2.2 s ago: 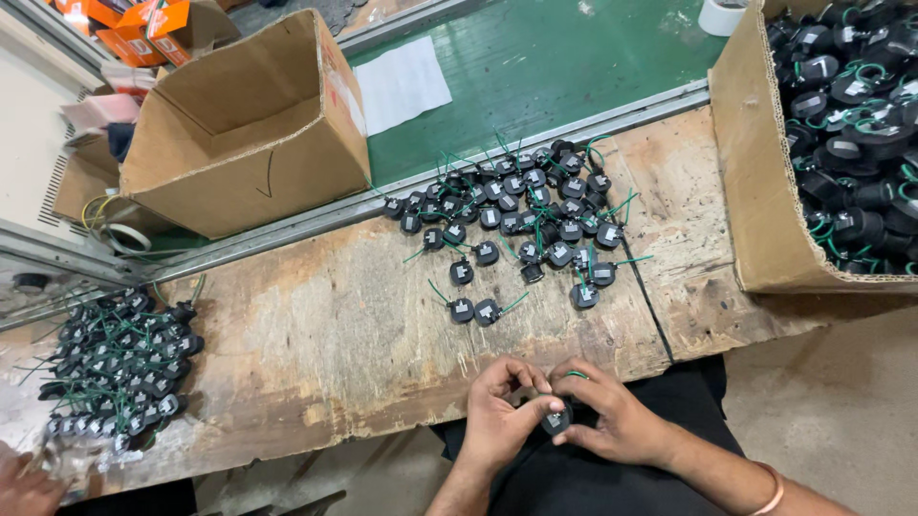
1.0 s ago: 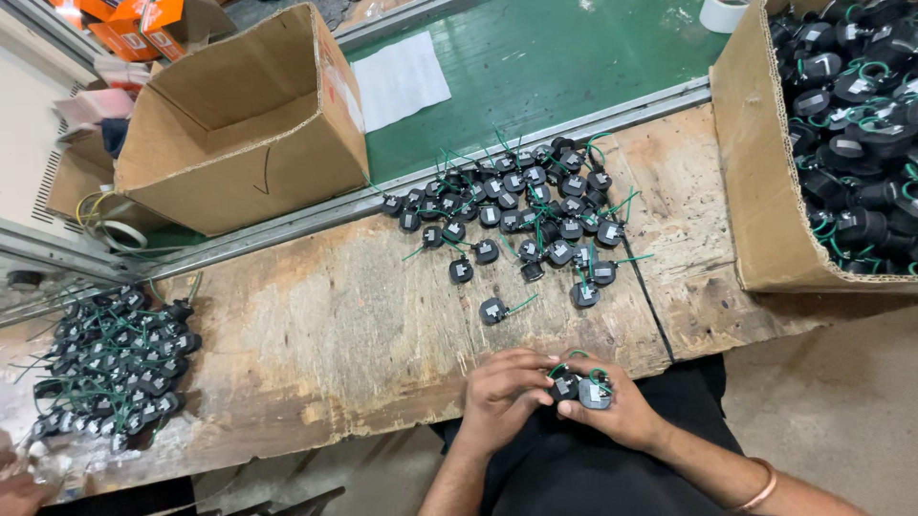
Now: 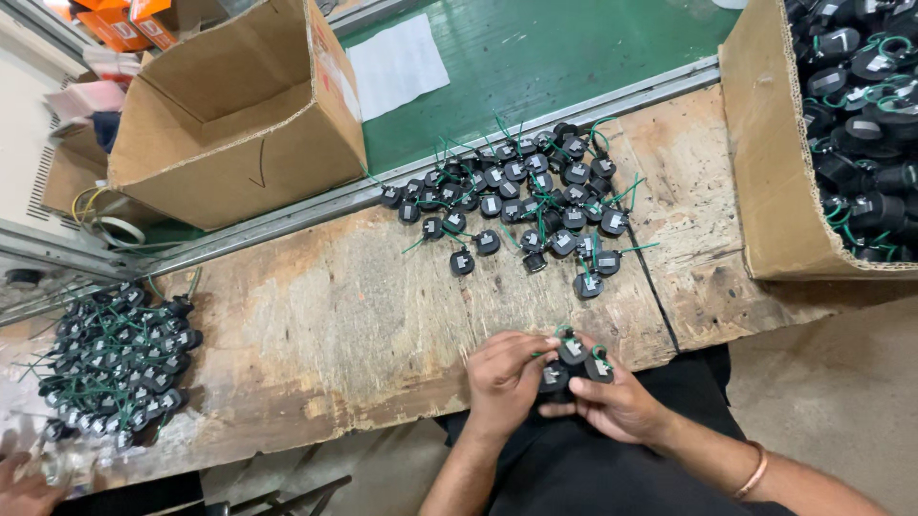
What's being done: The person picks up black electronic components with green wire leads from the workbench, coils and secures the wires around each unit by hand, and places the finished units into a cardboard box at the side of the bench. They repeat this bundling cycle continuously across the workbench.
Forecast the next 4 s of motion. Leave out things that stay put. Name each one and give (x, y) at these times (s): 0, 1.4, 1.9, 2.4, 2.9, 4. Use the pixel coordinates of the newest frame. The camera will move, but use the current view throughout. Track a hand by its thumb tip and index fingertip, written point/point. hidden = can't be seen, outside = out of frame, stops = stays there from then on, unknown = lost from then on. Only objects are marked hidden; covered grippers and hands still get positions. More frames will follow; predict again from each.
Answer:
black component with green wire: (600, 368) (611, 360) (610, 371) (617, 361) (603, 368) (689, 343)
black component with green wire: (572, 351) (595, 334) (592, 347) (595, 340) (574, 338) (655, 304)
black component with green wire: (552, 377) (560, 339) (561, 351) (561, 352) (549, 353) (619, 312)
black component with green wire: (462, 262) (553, 387) (560, 383) (573, 383) (551, 385) (645, 341)
black component with green wire: (486, 242) (486, 242) (486, 242) (487, 245) (529, 363) (611, 345)
left hand: (544, 358)/(549, 347) (537, 364)/(534, 352) (558, 375)/(537, 365) (481, 252)/(440, 223) (512, 326)/(499, 316) (478, 347)/(468, 341)
right hand: (578, 378)/(561, 333) (585, 370)/(579, 326) (574, 382)/(577, 334) (591, 370)/(578, 323) (586, 376)/(561, 321) (639, 361)/(644, 283)

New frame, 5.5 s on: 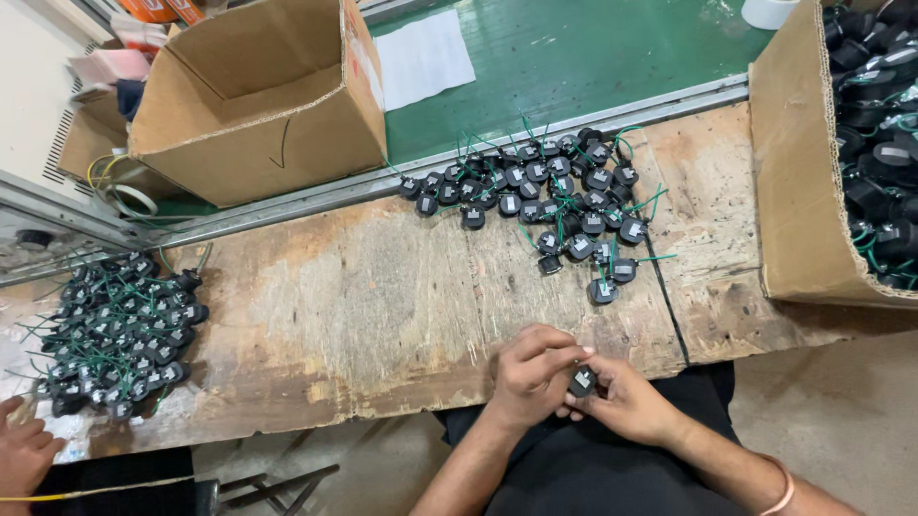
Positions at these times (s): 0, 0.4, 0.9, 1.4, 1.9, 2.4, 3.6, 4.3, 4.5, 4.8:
black component with green wire: (473, 218) (473, 218) (474, 216) (590, 365) (584, 380) (593, 374) (601, 377) (599, 376) (609, 384) (602, 385)
black component with green wire: hidden hidden hidden hidden hidden hidden hidden (460, 271) (435, 269) (571, 371)
left hand: (570, 356)/(580, 349) (575, 376)/(552, 364) (461, 209)/(449, 196) (569, 335)/(569, 331) (590, 353)/(561, 352) (475, 207)/(475, 192) (477, 226)/(464, 225) (461, 272)/(456, 246) (441, 278)/(404, 255) (554, 349)/(551, 335)
right hand: (568, 397)/(560, 377) (566, 398)/(567, 370) (574, 394)/(567, 364) (568, 388)/(568, 331) (569, 393)/(573, 350) (579, 393)/(574, 347) (575, 396)/(584, 368) (567, 395)/(581, 373) (564, 397)/(583, 376) (562, 390)/(566, 341)

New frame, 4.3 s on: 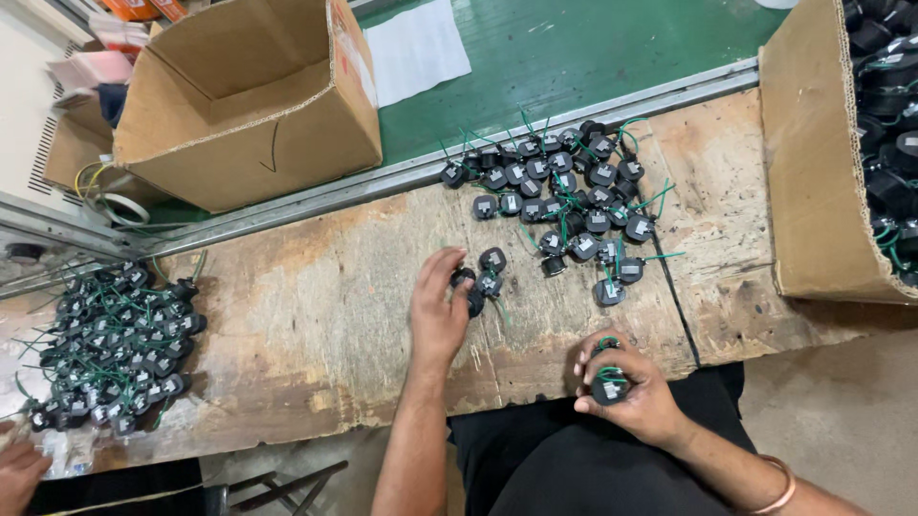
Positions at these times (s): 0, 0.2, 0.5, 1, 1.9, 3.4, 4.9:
black component with green wire: (610, 387) (620, 397) (612, 400) (614, 412) (659, 371) (645, 392) hidden
black component with green wire: (462, 280) (437, 280) (581, 385) (577, 404) (627, 350) (615, 368) hidden
black component with green wire: (472, 301) (468, 314) (468, 314) (468, 314) (458, 328) (589, 400) hidden
black component with green wire: (489, 284) (490, 292) (490, 292) (490, 292) (490, 292) (490, 292) (493, 304)
left hand: (463, 280)/(457, 254) (442, 289)/(404, 267) (563, 364)/(559, 351) (562, 385)/(563, 380) (484, 341)/(464, 327) (596, 391)/(571, 375) (494, 316)/(493, 305)
right hand: (577, 407)/(590, 384) (574, 410)/(593, 387) (572, 403)/(574, 351) (572, 434)/(569, 383) (648, 371)/(614, 335) (608, 397)/(600, 353) (910, 222)/outside

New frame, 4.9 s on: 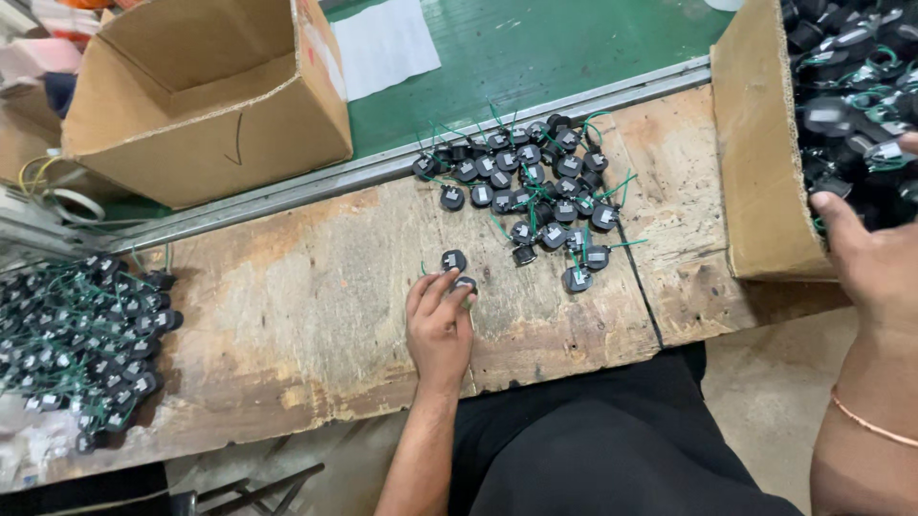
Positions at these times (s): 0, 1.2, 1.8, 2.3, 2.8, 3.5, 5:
black component with green wire: (463, 288) (566, 389) hidden hidden hidden hidden hidden
black component with green wire: (453, 261) (453, 261) (550, 368) (560, 389) (562, 380) hidden hidden
black component with green wire: (522, 232) (522, 232) (522, 232) (522, 232) (522, 232) (569, 379) (584, 414)
left hand: (465, 298)/(464, 288) (456, 311)/(440, 309) (530, 339)/(539, 335) (559, 383)/(540, 368) (509, 228)/(494, 212) (555, 369)/(568, 355) (462, 336)/(453, 322)
right hand: (833, 199)/(902, 161) (543, 403)/(545, 380) (536, 390)/(534, 341) (539, 408)/(539, 374) (548, 400)/(535, 340) (550, 404)/(547, 363) (551, 444)/(560, 421)

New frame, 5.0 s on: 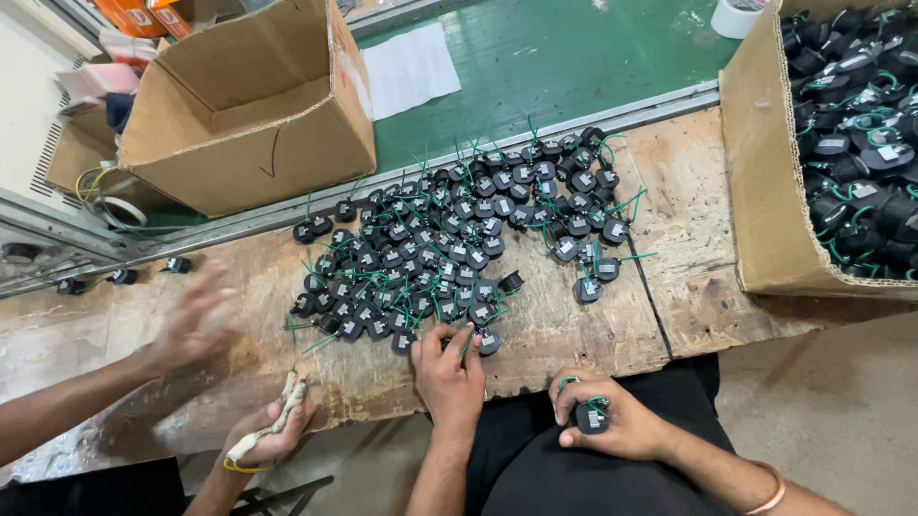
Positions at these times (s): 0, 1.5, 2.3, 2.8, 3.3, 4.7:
black component with green wire: (592, 416) (634, 363) (613, 387) (822, 313) hidden hidden
black component with green wire: (450, 345) (601, 343) (582, 380) (780, 287) hidden hidden
black component with green wire: hidden (444, 350) (560, 410) (723, 289) hidden hidden
black component with green wire: hidden (467, 335) (467, 335) (467, 335) (472, 354) (565, 410)
left hand: (476, 340)/(467, 326) (442, 345)/(437, 334) (567, 396)/(540, 387) (481, 359)/(467, 336) (483, 356)/(474, 331) (566, 389)/(538, 389)
right hand: (560, 447)/(570, 425) (606, 372)/(584, 327) (579, 404)/(566, 369) (744, 306)/(767, 268) (829, 225)/(899, 169) (554, 425)/(556, 401)

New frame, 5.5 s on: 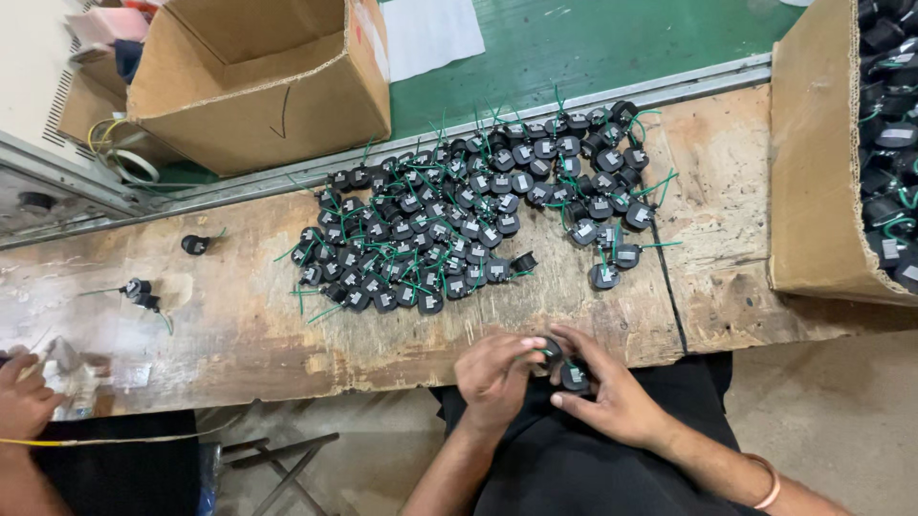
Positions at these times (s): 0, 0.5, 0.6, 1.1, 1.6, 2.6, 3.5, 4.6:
black component with green wire: (548, 351) (573, 405) (575, 400) (587, 381) hidden hidden hidden hidden
black component with green wire: (456, 287) (456, 287) (456, 287) (483, 327) (572, 385) (602, 391) (586, 411) (622, 374)
black component with green wire: (430, 302) (430, 302) (430, 302) (430, 302) (430, 302) hidden (556, 406) (595, 352)
left hand: (538, 350)/(530, 343) (575, 384)/(545, 381) (572, 377)/(547, 378) (473, 317)/(476, 305) (554, 395)/(544, 385) (470, 344)/(470, 338) (555, 387)/(532, 383) (487, 350)/(480, 332)
right hand: (560, 402)/(556, 331) (558, 417)/(562, 391) (558, 416)/(561, 390) (565, 393)/(545, 370) (565, 409)/(558, 371) (561, 402)/(569, 381) (552, 426)/(548, 390) (590, 389)/(576, 344)

